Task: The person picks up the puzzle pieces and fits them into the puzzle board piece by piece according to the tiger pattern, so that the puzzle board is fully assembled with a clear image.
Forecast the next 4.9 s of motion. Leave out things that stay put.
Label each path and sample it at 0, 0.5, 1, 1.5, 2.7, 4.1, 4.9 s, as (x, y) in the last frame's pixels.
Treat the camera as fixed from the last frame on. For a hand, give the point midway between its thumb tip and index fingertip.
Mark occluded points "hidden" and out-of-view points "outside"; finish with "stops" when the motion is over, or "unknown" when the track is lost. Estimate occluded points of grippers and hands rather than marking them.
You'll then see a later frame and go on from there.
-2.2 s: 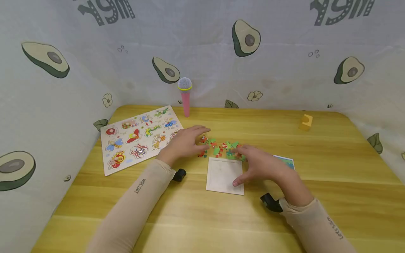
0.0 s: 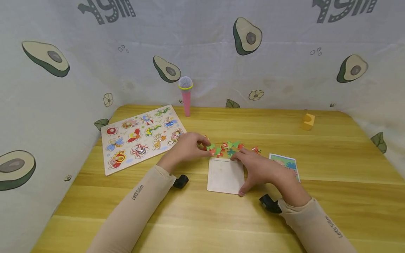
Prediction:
green and orange corner puzzle piece: (212, 149) (213, 162) (214, 167) stops
left hand: (219, 152) (221, 163) (221, 168) (223, 169) (222, 169) (214, 150) (213, 141)

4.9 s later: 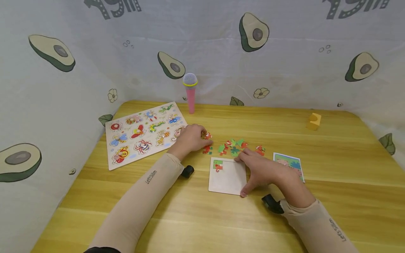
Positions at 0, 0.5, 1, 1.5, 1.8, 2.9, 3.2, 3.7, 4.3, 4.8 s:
tiger face puzzle piece: (207, 136) (207, 136) (207, 137) (207, 138) (210, 140) (217, 167) (218, 170) (218, 173) stops
left hand: (217, 139) (217, 138) (216, 139) (216, 139) (217, 141) (224, 167) (224, 171) (224, 175) stops

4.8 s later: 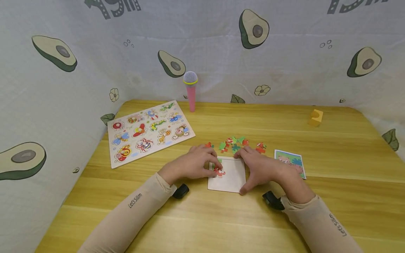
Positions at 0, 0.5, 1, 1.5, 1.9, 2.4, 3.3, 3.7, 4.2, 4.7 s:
right hand: (244, 176) (243, 176) (243, 175) (243, 175) (244, 175) (244, 176) (265, 158) (272, 150) stops

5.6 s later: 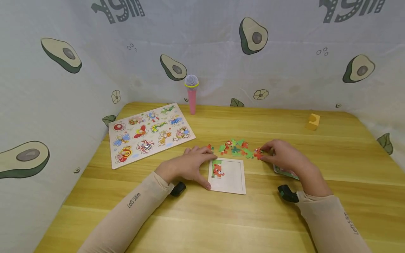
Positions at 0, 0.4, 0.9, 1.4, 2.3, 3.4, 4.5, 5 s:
orange tiger eye puzzle piece: (258, 153) (258, 153) (257, 152) (245, 160) (227, 173) stops
right hand: (269, 156) (269, 156) (268, 155) (256, 164) (238, 175) (234, 177) stops

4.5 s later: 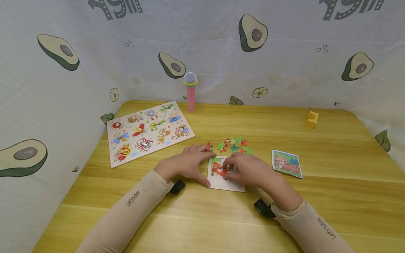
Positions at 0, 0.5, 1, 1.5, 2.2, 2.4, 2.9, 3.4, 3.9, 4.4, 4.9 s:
orange and dark green puzzle piece: (209, 145) (209, 145) (209, 145) (209, 145) (207, 149) (205, 150) (204, 153) stops
left hand: (222, 172) (222, 171) (222, 172) (212, 150) (214, 151) (215, 152) (213, 153) (210, 156) stops

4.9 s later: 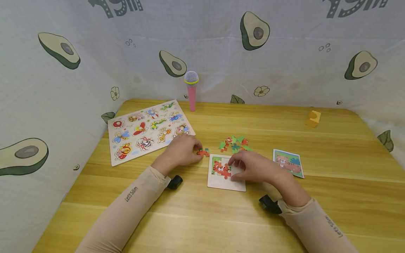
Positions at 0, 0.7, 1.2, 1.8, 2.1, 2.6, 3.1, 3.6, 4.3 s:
orange and dark green puzzle piece: (203, 153) (218, 161) (219, 164) (219, 165) (220, 166) (224, 169) (232, 171) stops
left hand: (209, 154) (223, 160) (224, 164) (224, 166) (225, 166) (229, 168) (237, 172) (241, 174) (241, 174)
right hand: (238, 174) (237, 167) (239, 168) (243, 171) (247, 174) stops

